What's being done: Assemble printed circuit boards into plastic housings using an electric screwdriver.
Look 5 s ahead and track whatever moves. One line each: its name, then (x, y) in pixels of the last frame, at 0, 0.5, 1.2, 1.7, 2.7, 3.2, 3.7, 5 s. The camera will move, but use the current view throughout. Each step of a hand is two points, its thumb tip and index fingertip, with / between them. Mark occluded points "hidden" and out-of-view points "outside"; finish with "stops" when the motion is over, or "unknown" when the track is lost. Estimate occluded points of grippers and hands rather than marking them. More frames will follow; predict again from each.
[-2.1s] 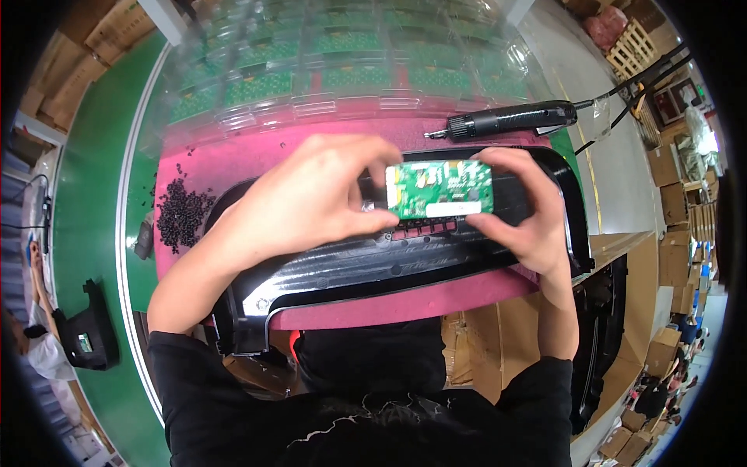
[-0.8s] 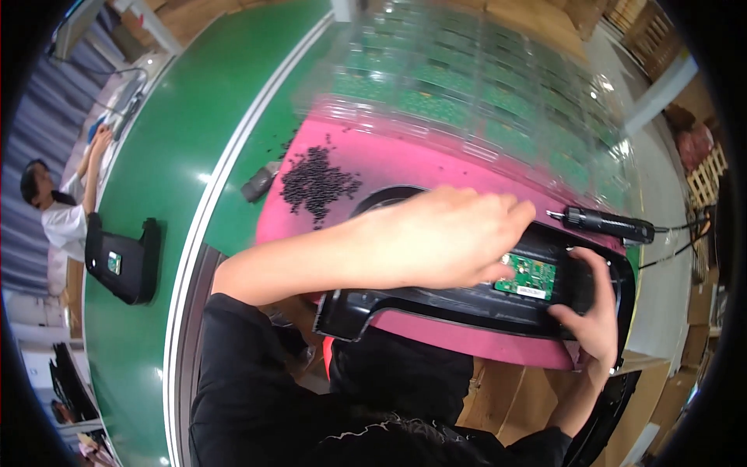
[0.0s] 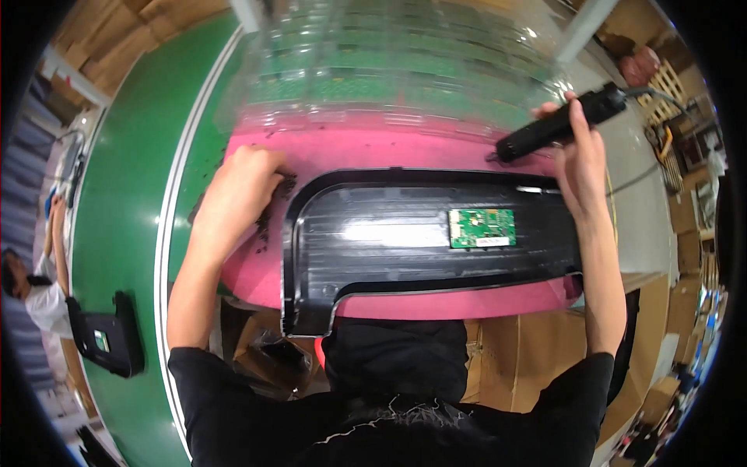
black electric screwdriver: (558, 125) (591, 185) (599, 228) (591, 232) (603, 194) (597, 182) (593, 234) (554, 146)
few small black screws: hidden (507, 178) (504, 200) (504, 209) hidden hidden hidden hidden
left hand: (276, 177)/(282, 166) (500, 186)/(503, 172) (493, 214)/(484, 200) (482, 207)/(491, 195) (455, 226)/(459, 215) (446, 221)/(452, 214) (477, 219)/(477, 208) (449, 167)/(447, 165)
right hand: (584, 105)/(577, 95) (667, 173)/(638, 139) (679, 230)/(654, 187) (677, 236)/(649, 190) (639, 171)/(595, 151) (627, 158)/(583, 140) (669, 235)/(646, 200) (539, 128)/(499, 122)

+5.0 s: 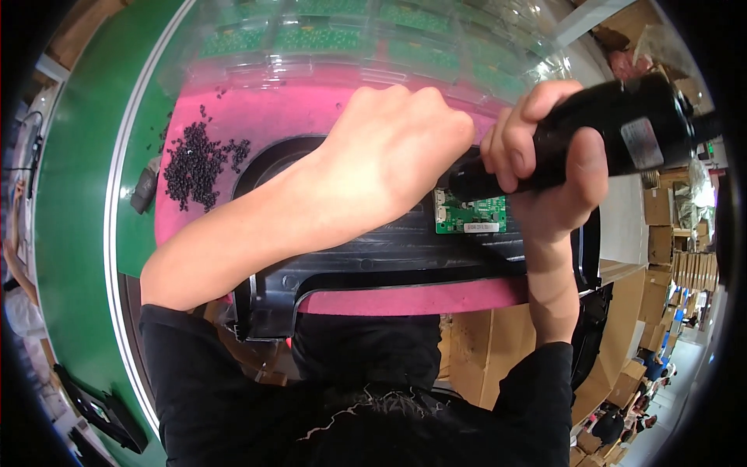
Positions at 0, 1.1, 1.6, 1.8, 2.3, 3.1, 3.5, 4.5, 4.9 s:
black electric screwdriver: (572, 140) (620, 173) (623, 250) (620, 255) (590, 243) (600, 251) (601, 260) (595, 253) (623, 278)
few small black screws: hidden hidden (515, 207) (506, 216) (490, 219) (467, 223) (469, 226) (492, 228) (503, 229)
left hand: (440, 149)/(438, 147) (455, 164)/(445, 156) (496, 219)/(493, 197) (490, 222)/(486, 201) (468, 179)/(474, 166) (452, 213)/(447, 191) (451, 221)/(446, 198) (447, 197)/(454, 177) (489, 242)/(497, 211)
right hand: (591, 136)/(523, 107) (657, 190)/(597, 144) (702, 325)/(699, 258) (699, 328)/(694, 256) (654, 297)/(596, 204) (665, 329)/(628, 223) (672, 338)/(648, 234) (662, 308)/(599, 209) (685, 369)/(690, 285)

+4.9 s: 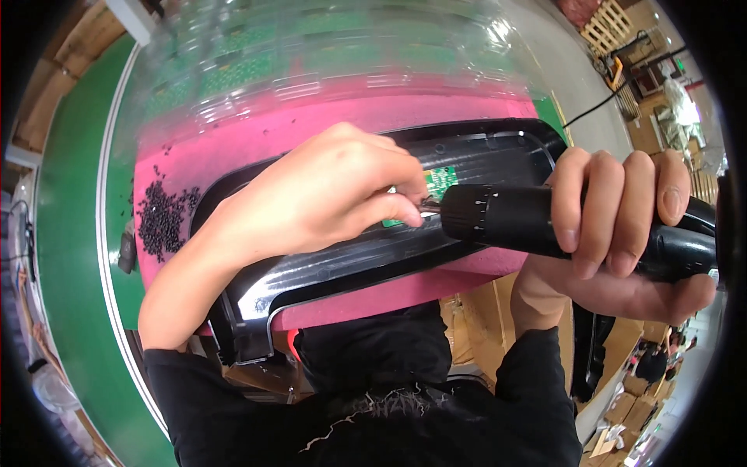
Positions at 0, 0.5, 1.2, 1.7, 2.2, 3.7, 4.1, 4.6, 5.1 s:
green circuit board: (430, 189) (430, 189) (430, 189) (423, 230) (20, 307) (79, 411) stops
black plastic housing: (379, 243) (379, 243) (360, 214) (381, 243) (49, 309) (83, 412) stops
black electric screwdriver: (566, 222) (584, 163) (553, 120) (504, 98) stops
clear plastic tray: (321, 41) (321, 41) (321, 41) (321, 41) (321, 41) (321, 41) (321, 41) (271, 32) outside
left hand: (413, 222)/(413, 188) (369, 129)/(359, 72) (277, 187)/(268, 160) (222, 262)/(214, 256) (94, 381)/(75, 357) (151, 336)/(142, 335) (245, 289)/(246, 284) (258, 286)/(254, 279) (251, 286)/(254, 282)
right hand: (695, 323)/(671, 204) (638, 169)/(566, 126) (589, 84)/(554, 89) (670, 189)/(663, 130) (457, 87)/(457, 34) (419, 91)/(418, 62) (432, 80)/(428, 50) (443, 56)/(434, 31) outside

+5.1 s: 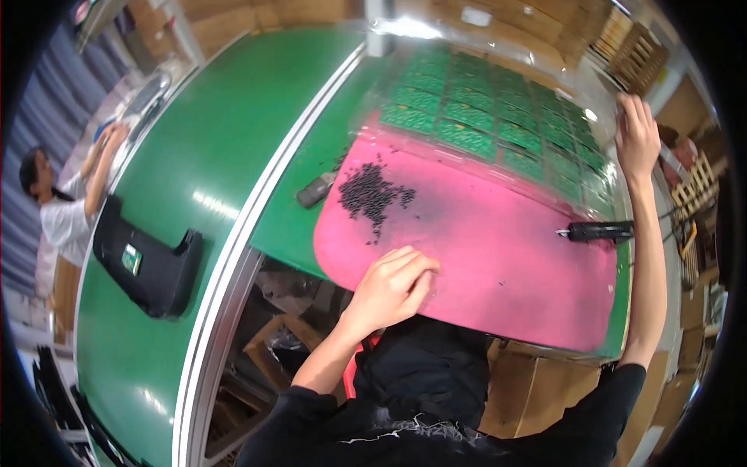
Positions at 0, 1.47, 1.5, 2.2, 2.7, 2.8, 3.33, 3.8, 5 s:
clear plastic tray: (496, 76) hidden hidden outside outside outside outside outside hidden
black plastic housing: hidden (565, 439) (565, 439) (565, 439) (565, 439) (565, 439) (565, 439) (574, 431) (588, 300)
left hand: (427, 273)/(433, 270) (482, 339)/(488, 344) (482, 340)/(488, 345) (483, 339)/(486, 345) (484, 339)/(487, 344) (484, 338)/(488, 344) (485, 334)/(489, 332) (482, 333)/(488, 330) (401, 391)/(422, 395)

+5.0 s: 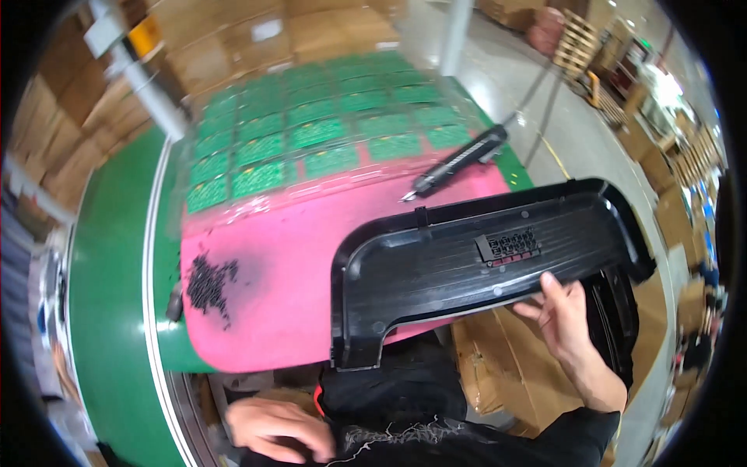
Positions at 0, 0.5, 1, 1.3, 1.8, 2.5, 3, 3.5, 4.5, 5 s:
black electric screwdriver: (459, 161) (459, 161) (459, 161) (459, 161) (459, 161) (459, 161) (459, 161) (459, 161) (419, 134) (423, 144)
black plastic housing: (479, 263) (357, 296) stops
green circuit board: (317, 132) (317, 132) (318, 133) (321, 147) (412, 213) (400, 268) (401, 269) (395, 269) stops
left hand: (312, 448)/(333, 444) (329, 233)/(324, 211) (288, 258)/(280, 250) (306, 249)/(301, 202) (367, 254)/(363, 199) (366, 298)/(366, 260) (370, 297)/(367, 261) (246, 248)/(248, 233) (232, 252)/(226, 245) (285, 225)/(285, 215)
right hand: (552, 271)/(541, 264) (384, 199)/(377, 169) (323, 138)/(305, 107) (330, 147)/(332, 84) (461, 225)/(449, 169) (447, 275)/(426, 239) (451, 275)/(429, 240) (468, 233)/(465, 189) (420, 104)/(456, 87) (464, 94)/(425, 106)

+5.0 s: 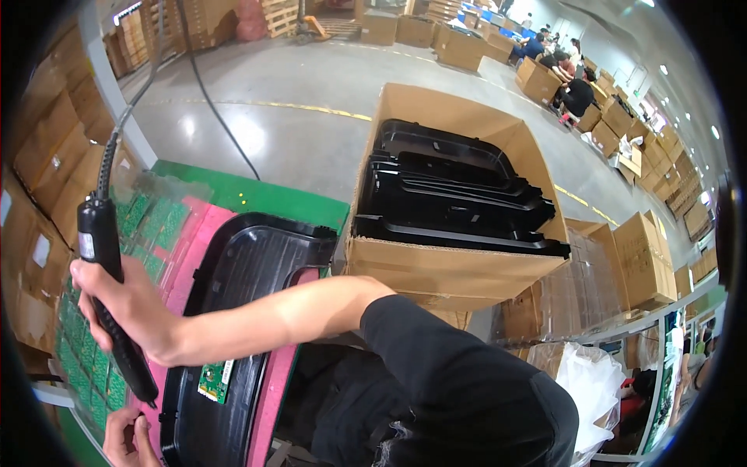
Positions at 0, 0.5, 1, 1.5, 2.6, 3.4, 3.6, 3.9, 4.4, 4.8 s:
black electric screwdriver: (114, 301) (108, 305) (58, 364) (146, 358) (126, 343) (158, 362) (150, 380) (129, 398) (129, 409) (119, 409)
left hand: (139, 421)/(134, 415) (150, 411)/(145, 404) (166, 404)/(159, 402) (184, 394)/(166, 386) (218, 412)/(208, 413) (197, 397)/(187, 391) (175, 388)/(170, 386) (141, 369)/(139, 369) (160, 373)/(154, 371) (160, 373)/(153, 369)
right hand: (78, 260)/(84, 286) (70, 316)/(87, 332) (100, 311)/(77, 302) (110, 288)/(94, 283) (118, 294)/(131, 305) (131, 317)/(111, 293) (117, 338)/(104, 319) (116, 344)/(116, 348) (115, 367)/(125, 357) (102, 371)/(120, 366)

